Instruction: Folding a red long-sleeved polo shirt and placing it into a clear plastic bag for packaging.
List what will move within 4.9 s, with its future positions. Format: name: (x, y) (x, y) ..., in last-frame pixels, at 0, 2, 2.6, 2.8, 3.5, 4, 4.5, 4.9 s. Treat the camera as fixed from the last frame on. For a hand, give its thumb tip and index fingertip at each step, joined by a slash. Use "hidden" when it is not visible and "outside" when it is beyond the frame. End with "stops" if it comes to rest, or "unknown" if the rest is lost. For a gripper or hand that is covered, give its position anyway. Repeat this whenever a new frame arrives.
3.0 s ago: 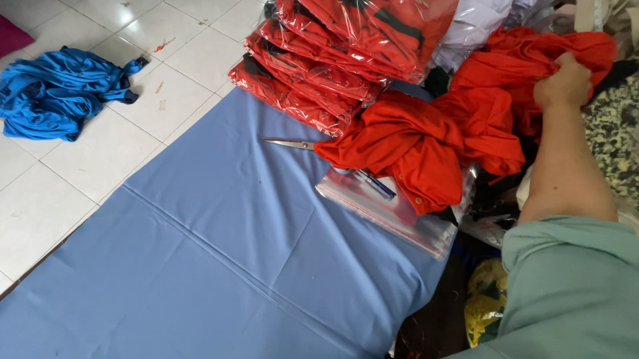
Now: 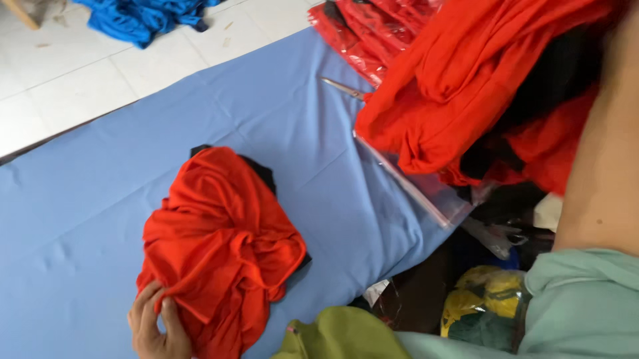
red long-sleeved polo shirt with black collar: (222, 249) (140, 295) (140, 283) (109, 297) (90, 330) (77, 336) (144, 259) (152, 258)
bunch of loose red shirts: hidden (346, 143) (376, 127) (313, 141) stops
small dark thread snips: (416, 169) (416, 169) (416, 169) (416, 169) (416, 169) (406, 182) (398, 139) (389, 85)
left hand: (164, 305)/(169, 297) outside (158, 328)/(130, 305) (126, 331)/(128, 325) outside outside outside outside

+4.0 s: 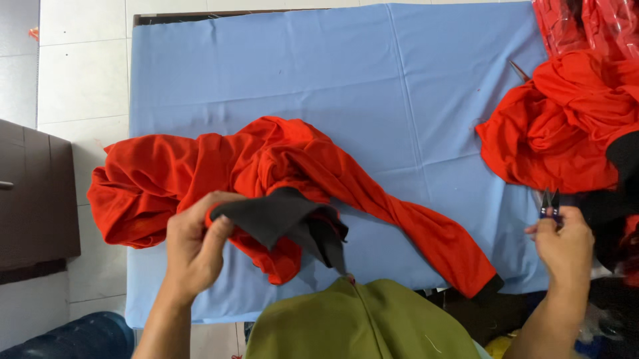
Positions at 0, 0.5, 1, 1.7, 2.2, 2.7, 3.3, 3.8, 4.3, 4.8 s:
red long-sleeved polo shirt with black collar: (250, 189) (303, 152) (291, 155) (290, 162) (319, 223) (321, 221) (320, 125) (324, 141) (317, 197) (317, 197)
small dark thread snips: (549, 207) (586, 159) (635, 93) (493, 158) (558, 249) hidden hidden (530, 188) (509, 239) (420, 230)
left hand: (230, 218)/(249, 216) (6, 71)/(29, 68) (209, 5)/outside unknown
right hand: (548, 221)/(549, 220) (502, 249)/(494, 241) (616, 94)/(609, 95) (474, 153)/(483, 172) (532, 240)/(513, 249) (437, 144)/(437, 136) (445, 144)/(448, 153) (495, 197)/(511, 214) (470, 241)/(474, 243) (412, 237)/(414, 243)

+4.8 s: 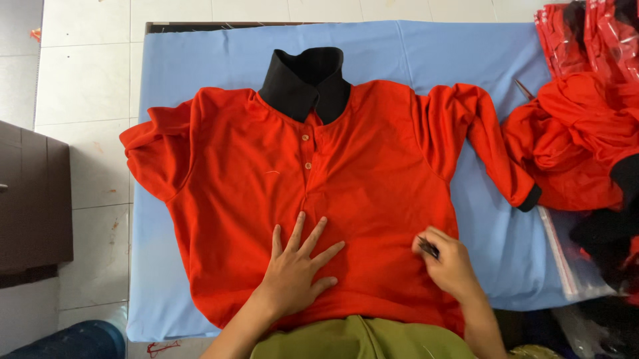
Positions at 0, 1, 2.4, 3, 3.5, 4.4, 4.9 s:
small dark thread snips: (427, 246) (349, 130) (367, 119) (354, 125) (346, 131) (322, 172) (324, 174)
left hand: (337, 281)/(343, 246) (322, 139)/(321, 140) (298, 142)/(299, 140) (314, 155)/(313, 156) (297, 149)/(301, 151) (300, 161)/(303, 163) (292, 160)/(296, 162)
right hand: (419, 253)/(422, 259) (342, 136)/(341, 132) (363, 120)/(359, 131) (349, 131)/(352, 140) (341, 138)/(347, 146) (323, 181)/(332, 178) (322, 184)/(332, 180)

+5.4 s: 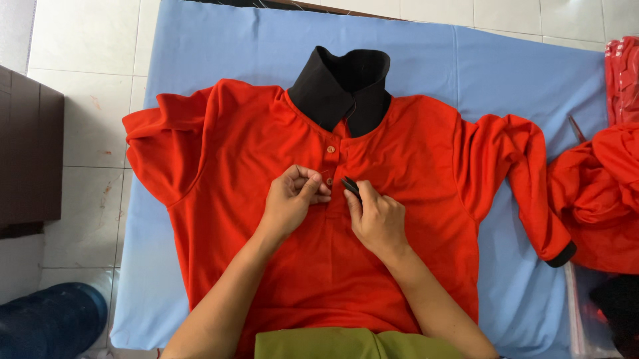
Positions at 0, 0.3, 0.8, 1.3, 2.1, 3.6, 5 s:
small dark thread snips: (351, 187) (389, 175) (373, 185) (374, 183) (351, 194) (381, 180) (344, 194)
left hand: (317, 181)/(321, 183) (343, 187)/(343, 179) (328, 187)/(328, 187) (340, 194)/(337, 195) (334, 191)/(333, 193) (337, 186)/(333, 189) (334, 193)/(328, 197)
right hand: (347, 198)/(358, 200) (383, 184)/(378, 194) (367, 191)/(370, 197) (368, 189)/(371, 197) (349, 205)/(359, 204) (377, 190)/(374, 200) (348, 207)/(355, 206)

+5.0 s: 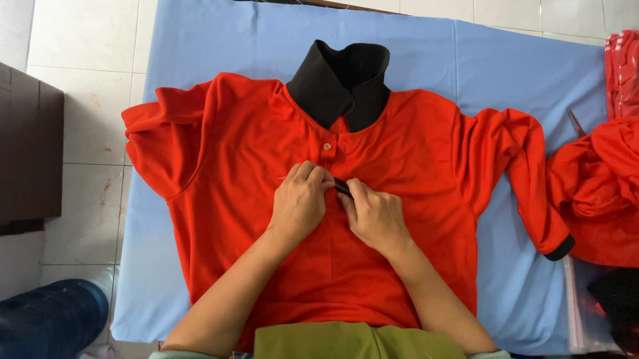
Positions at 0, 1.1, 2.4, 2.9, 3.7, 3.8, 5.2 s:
small dark thread snips: (341, 186) (367, 154) (393, 156) (373, 127) (360, 168) (356, 168) (382, 145)
left hand: (332, 186)/(326, 190) (340, 170)/(337, 171) (343, 198)/(335, 161) (342, 202)/(330, 165) (339, 168)/(336, 169) (338, 166)/(336, 168) (312, 188)/(300, 172)
right hand: (346, 200)/(353, 199) (361, 165)/(370, 168) (367, 161)/(374, 156) (360, 137)/(363, 133) (355, 179)/(363, 173) (355, 180)/(361, 175) (356, 154)/(358, 133)

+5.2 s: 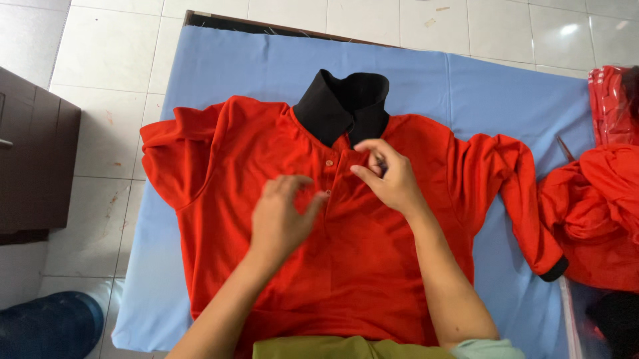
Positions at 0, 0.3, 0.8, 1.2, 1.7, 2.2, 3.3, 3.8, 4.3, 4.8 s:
red long-sleeved polo shirt with black collar: (327, 227) (325, 228) (336, 238) (333, 238) (336, 241) (336, 241) (337, 243) (331, 240) stops
small dark thread snips: (380, 165) (393, 169) (431, 243) (451, 202) (393, 253) (374, 244) (429, 230) (423, 242) (409, 242) (401, 236)
left hand: (315, 203)/(304, 187) (339, 231)/(324, 212) (349, 253)/(346, 250) (348, 247)/(344, 249) (357, 242)/(353, 242) (360, 246)/(355, 247) (110, 263)/(89, 271) (393, 239)/(394, 234) (385, 228)/(382, 230) (389, 233)/(380, 233)
right hand: (357, 172)/(358, 153) (373, 178)/(377, 172) (408, 244)/(414, 237) (428, 198)/(440, 205) (385, 258)/(392, 250) (375, 256)/(381, 249) (431, 239)/(416, 227) (413, 245)/(415, 248) (401, 250)/(409, 253) (397, 246)/(405, 246)

